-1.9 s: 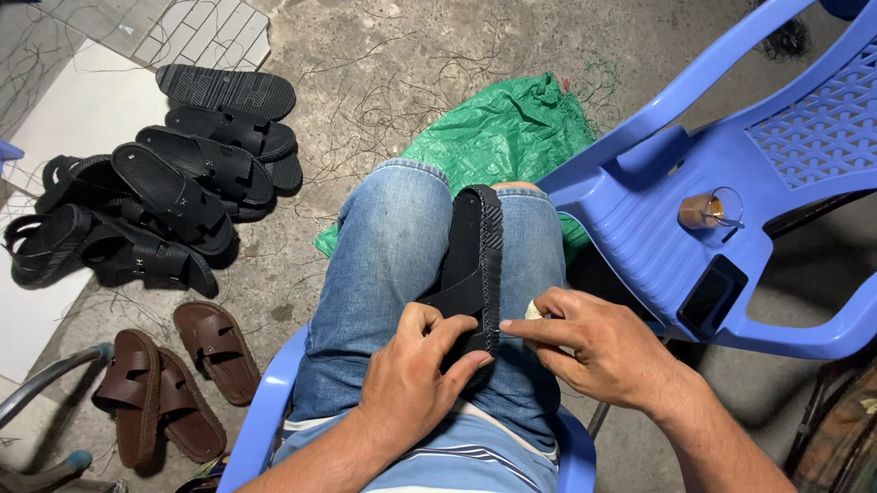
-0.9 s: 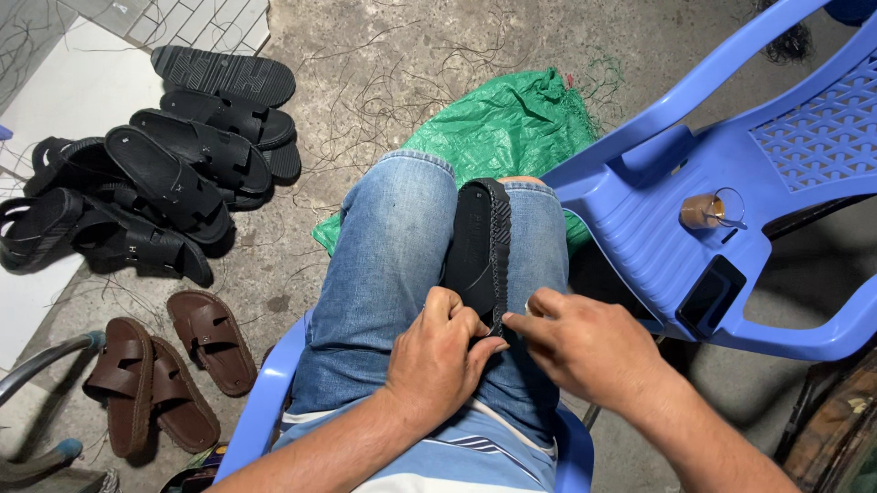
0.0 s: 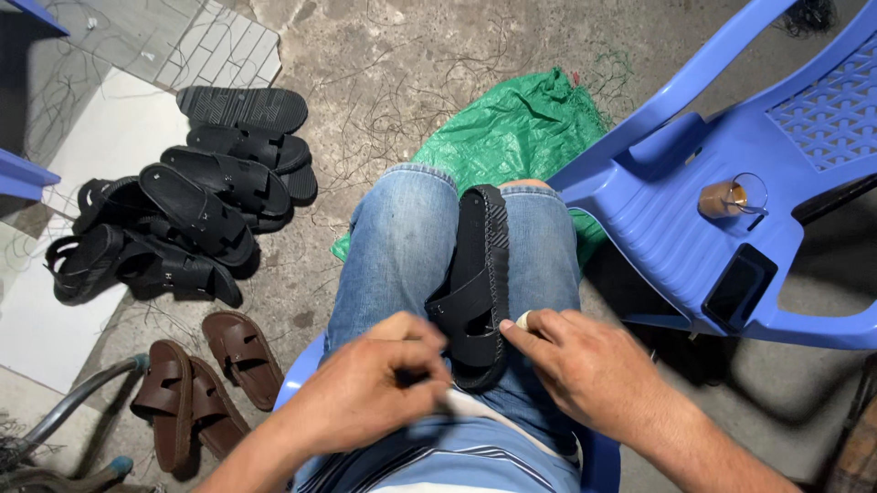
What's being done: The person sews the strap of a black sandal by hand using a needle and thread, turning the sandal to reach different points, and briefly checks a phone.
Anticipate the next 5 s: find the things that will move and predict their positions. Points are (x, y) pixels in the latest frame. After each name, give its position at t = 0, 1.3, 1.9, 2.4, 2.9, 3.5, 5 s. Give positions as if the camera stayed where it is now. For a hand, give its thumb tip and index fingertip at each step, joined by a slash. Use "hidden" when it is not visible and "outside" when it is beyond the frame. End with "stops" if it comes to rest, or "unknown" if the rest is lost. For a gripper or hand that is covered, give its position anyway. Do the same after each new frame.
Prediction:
sewing awl with brass collar: (521, 323) (570, 324) (522, 348) (538, 339) (555, 329) (554, 333) (520, 321)
thin black thread: (473, 336) hidden (497, 348) (502, 336) (507, 322) (496, 322) hidden
left hand: (442, 385)/(443, 385) (501, 359)/(506, 306) (486, 372)/(491, 359) (458, 374)/(466, 364) (419, 408)/(433, 433) (455, 340)/(470, 322) (492, 345)/(489, 339)
right hand: (534, 359)/(504, 325) (583, 368)/(533, 318) (509, 357)/(504, 341) outside/(872, 303) (515, 325)/(512, 326) (509, 325)/(502, 325) (536, 346)/(508, 320)

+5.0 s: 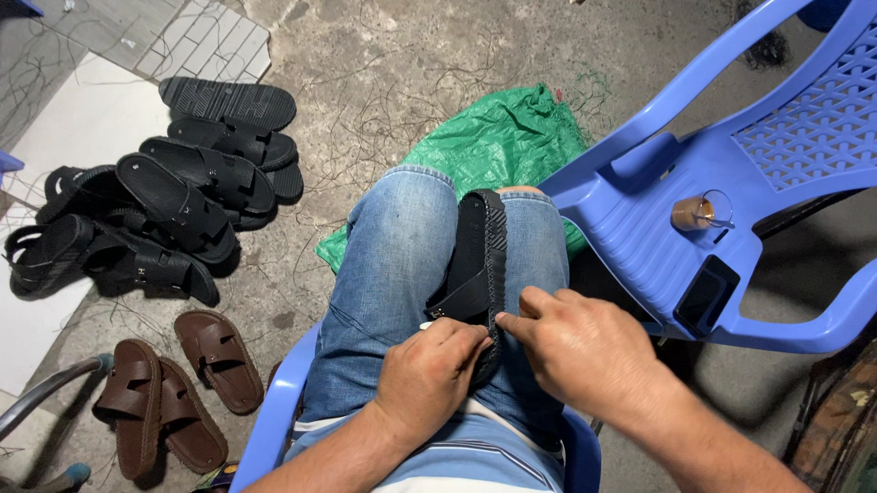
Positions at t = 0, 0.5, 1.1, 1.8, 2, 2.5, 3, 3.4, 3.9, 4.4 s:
black sandal: (476, 285) (473, 283) (477, 288) (475, 287) (477, 286) (474, 286) (458, 274) (469, 285) (475, 284) (479, 301)
sewing awl with brass collar: (513, 322) (510, 314) (513, 319) (600, 306) (559, 333) (497, 352) (718, 280) (538, 327) (544, 331) (627, 266)
thin black thread: hidden hidden hidden (514, 308) (512, 327) (471, 342) (447, 330) (490, 299) (498, 320) hidden
left hand: (486, 344)/(484, 339) (484, 343)/(484, 338) (481, 345)/(498, 335) (479, 322)/(475, 314) (456, 338)/(446, 324) (473, 347)/(461, 324) (432, 341)/(425, 352) (399, 301)/(414, 324) (456, 342)/(477, 320) (181, 257)/(194, 258)
right hand: (529, 346)/(501, 320) (512, 342)/(496, 318) (518, 351)/(496, 322) (598, 350)/(558, 301) (531, 342)/(525, 321) (492, 350)/(474, 333) (708, 271)/(705, 239) (505, 324)/(496, 322) (515, 335)/(505, 332) (623, 306)/(590, 275)

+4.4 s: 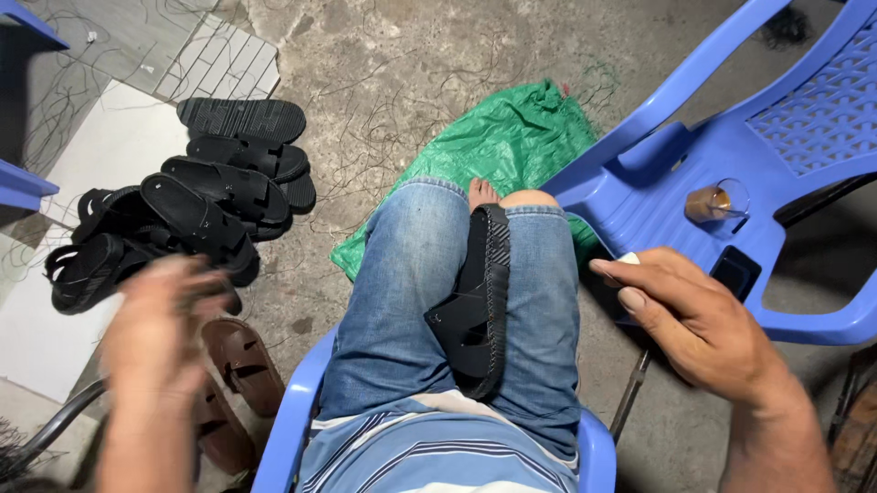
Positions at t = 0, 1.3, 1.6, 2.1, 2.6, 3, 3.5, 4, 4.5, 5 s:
sewing awl with brass collar: (623, 263) (516, 323) (515, 318) (516, 313) (520, 318) (549, 329) (505, 341) (760, 228) (541, 323) (541, 324)
thin black thread: hidden hidden hidden hidden hidden (512, 318) (470, 335) (468, 329) (507, 310) (500, 322)
left hand: (197, 269)/(209, 269) (497, 341)/(497, 337) (487, 344)/(488, 339) (487, 356)/(505, 347) (477, 335)/(497, 315) (473, 337)/(477, 316) (472, 343)/(463, 316) (446, 354)/(439, 364) (450, 352)/(456, 366) (466, 325)/(478, 309)
right hand: (620, 303)/(588, 272) (528, 347)/(507, 319) (515, 345)/(498, 319) (526, 347)/(498, 320) (524, 356)/(499, 321) (526, 340)/(519, 323) (482, 342)/(471, 330) (762, 231)/(748, 222) (518, 326)/(514, 324) (512, 326)/(514, 327)

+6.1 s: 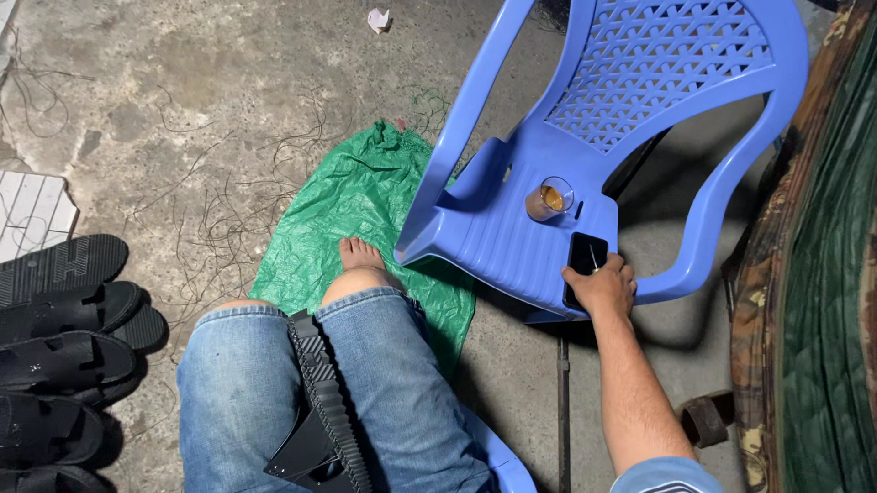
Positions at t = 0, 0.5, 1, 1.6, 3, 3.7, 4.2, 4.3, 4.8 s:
black sandal: (321, 414) (321, 414) (311, 403) (336, 405) (327, 427) (326, 427) (320, 429) (322, 427) (316, 434)
sewing awl with brass collar: (598, 264) (599, 283) (383, 462) (385, 421) (354, 443) (355, 434) (350, 440) (364, 442) (415, 422)
thin black thread: hidden hidden hidden (310, 418) hidden hidden hidden hidden (359, 443)
right hand: (564, 267)/(612, 257) (560, 279)/(600, 265) (360, 484)/(349, 422) (411, 447)/(370, 439) (368, 474)/(343, 457) (373, 467)/(340, 452) (372, 472)/(335, 456) (380, 485)/(335, 459) (374, 442)/(384, 444)

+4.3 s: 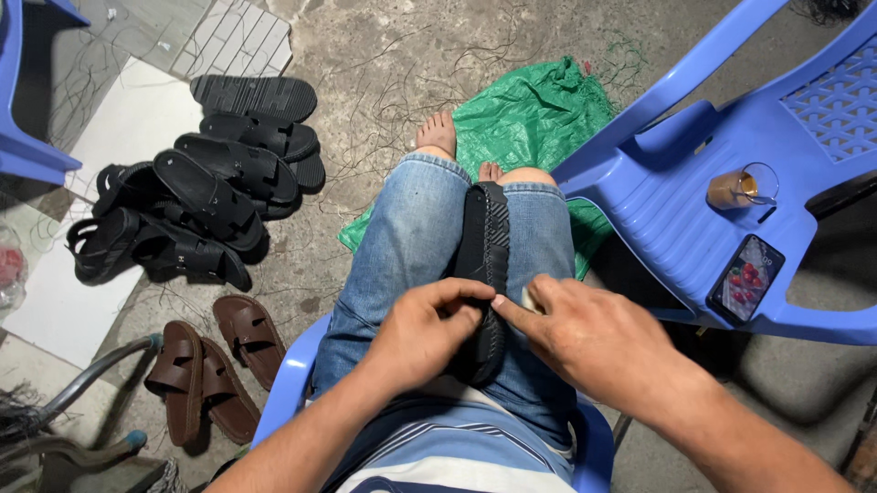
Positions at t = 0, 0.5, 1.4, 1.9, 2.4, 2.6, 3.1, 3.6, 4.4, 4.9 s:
sewing awl with brass collar: (526, 299) (577, 304) (566, 301) (561, 299) (555, 311) (566, 314) (540, 326) (547, 280) (526, 284) (521, 284)
thin black thread: hidden (520, 298) (470, 309) (510, 295) (501, 301) (512, 310) (477, 325) hidden hidden hidden
left hand: (474, 313)/(494, 297) (469, 342)/(471, 306) (452, 326)/(438, 339) (444, 398)/(458, 424) (467, 312)/(475, 296) (446, 323)/(467, 305) (482, 370)/(480, 285) (91, 316)/(91, 291) (486, 327)/(484, 313) (485, 325)/(483, 309)
right hand: (527, 339)/(495, 301) (533, 304)/(536, 312) (835, 257)/(829, 225) (522, 300)/(518, 299) (513, 304)/(505, 295) (527, 319)/(529, 323) (489, 342)/(489, 345) (556, 315)/(524, 287) (530, 316)/(496, 296) (528, 313)/(495, 294)

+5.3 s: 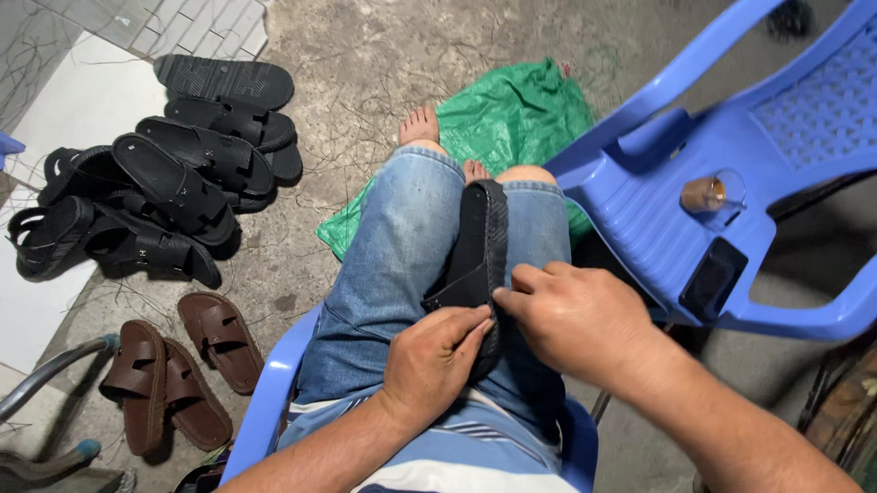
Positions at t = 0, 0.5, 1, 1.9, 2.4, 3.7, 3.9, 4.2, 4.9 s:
sewing awl with brass collar: (510, 292) (496, 281) (509, 280) hidden hidden (558, 313) (566, 318) (515, 329) (643, 225)
thin black thread: hidden hidden hidden hidden hidden (514, 313) (538, 296) (476, 320) (474, 299)
left hand: (487, 327)/(489, 313) (474, 324)/(477, 313) (480, 398)/(489, 386) (467, 322)/(445, 297) (475, 320)/(461, 301) (482, 334)/(474, 278) (473, 335)/(467, 279) (472, 326)/(461, 283) (452, 307)/(454, 312)
right hand: (519, 317)/(513, 306) (497, 301)/(497, 296) (522, 310)/(496, 293) (510, 301)/(515, 299) (508, 305)/(510, 307) (521, 319)/(521, 320) (527, 329)/(521, 332) (486, 327)/(476, 317) (690, 190)/(652, 213)

